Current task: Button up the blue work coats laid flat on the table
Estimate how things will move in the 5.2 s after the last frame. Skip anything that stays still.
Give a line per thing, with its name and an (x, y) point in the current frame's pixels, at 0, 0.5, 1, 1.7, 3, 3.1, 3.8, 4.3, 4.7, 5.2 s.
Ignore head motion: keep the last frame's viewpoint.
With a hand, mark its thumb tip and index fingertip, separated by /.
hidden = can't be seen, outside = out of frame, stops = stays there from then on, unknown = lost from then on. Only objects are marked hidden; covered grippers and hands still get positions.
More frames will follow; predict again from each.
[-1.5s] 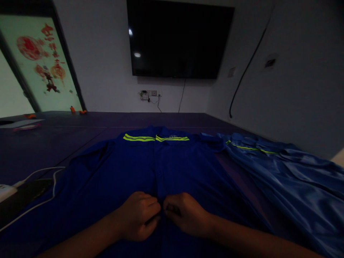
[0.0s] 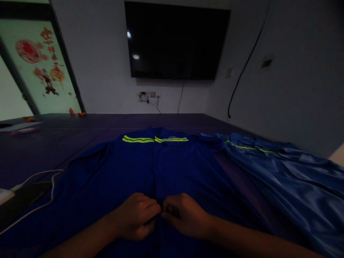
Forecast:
right hand: (165, 216)/(164, 217) (165, 217)/(165, 217) (170, 218)/(164, 218) (170, 219)/(165, 219) (172, 219)/(165, 219) (172, 219)/(164, 219) (171, 219)/(164, 219) (166, 219)/(164, 218) (165, 216)/(164, 217) (165, 215)/(164, 216)

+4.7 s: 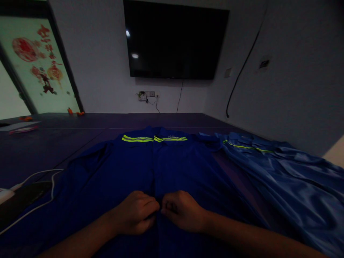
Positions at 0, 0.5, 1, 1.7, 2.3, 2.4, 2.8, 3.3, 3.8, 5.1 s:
dark blue work coat with yellow stripes: (157, 180) (157, 180) (157, 181) (156, 180) (157, 183) (157, 184) (158, 188) (159, 192) stops
left hand: (151, 215)/(154, 216) (151, 216)/(152, 220) (152, 217)/(155, 219) (151, 220)/(148, 226) (159, 222)/(149, 218) (158, 220)/(148, 217) (151, 248)/(153, 255) outside outside outside
right hand: (164, 214)/(163, 214) (164, 212)/(163, 213) (162, 211)/(162, 211) (159, 209)/(165, 209) (158, 209)/(161, 207) (158, 210)/(161, 206) outside/(161, 242) outside outside outside

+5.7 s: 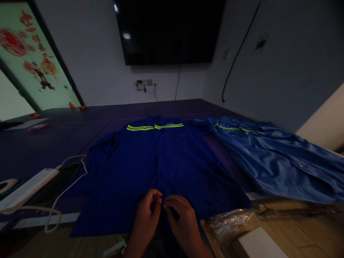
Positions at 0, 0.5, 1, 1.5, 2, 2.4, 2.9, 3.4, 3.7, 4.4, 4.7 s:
left hand: (160, 200)/(162, 197) (161, 202)/(162, 202) (163, 206)/(167, 205) (163, 209)/(165, 203) (154, 189)/(163, 182) (156, 191)/(166, 184) (156, 176)/(162, 175) (155, 164)/(160, 163) (156, 164)/(162, 160) (136, 151)/(132, 145) (126, 139)/(117, 134)
right hand: (168, 206)/(162, 206) (171, 206)/(165, 207) (169, 204)/(167, 206) (167, 198)/(167, 202) (167, 175)/(159, 175) (165, 175)/(160, 176) (163, 165)/(160, 167) (163, 155)/(158, 154) (161, 153)/(159, 155) (180, 141)/(184, 135) (189, 132)/(198, 124)

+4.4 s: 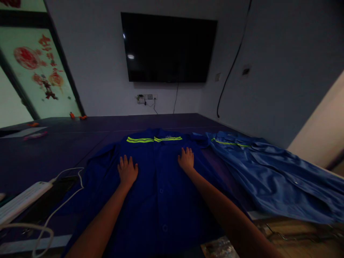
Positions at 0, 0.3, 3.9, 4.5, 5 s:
dark blue work coat with yellow stripes: (160, 179) (160, 179) (263, 175) (279, 171) (238, 163)
left hand: (135, 164)/(131, 158) (125, 151)/(117, 146) (216, 182)/(220, 168) (257, 160)/(261, 152) (197, 167)/(194, 171)
right hand: (180, 155)/(183, 149) (188, 146)/(196, 138) unknown

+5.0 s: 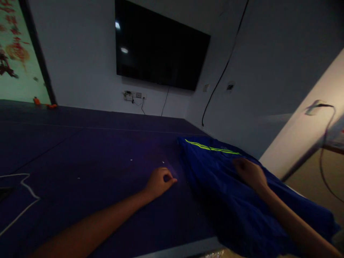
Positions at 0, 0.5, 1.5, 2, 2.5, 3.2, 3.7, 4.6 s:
left hand: (176, 180)/(173, 184) (130, 166)/(123, 176) (135, 171)/(126, 181) (134, 176)/(125, 186) stops
right hand: (234, 164)/(234, 165) (135, 168)/(141, 180) (135, 176)/(141, 184) (136, 178)/(141, 185) (135, 180)/(140, 187) stops

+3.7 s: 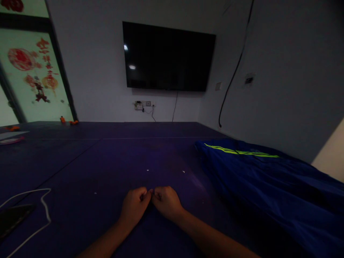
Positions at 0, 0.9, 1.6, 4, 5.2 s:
dark blue work coat with yellow stripes: (269, 193) (269, 193) (269, 193) (128, 192) (132, 213)
left hand: (151, 191)/(143, 204) (151, 192)/(142, 205) (152, 192)/(143, 205) (114, 176)/(104, 165) (95, 183)/(93, 181)
right hand: (154, 196)/(159, 204) (155, 196)/(159, 204) (164, 178)/(166, 182) (124, 153)/(126, 151) (237, 221)/(229, 214)

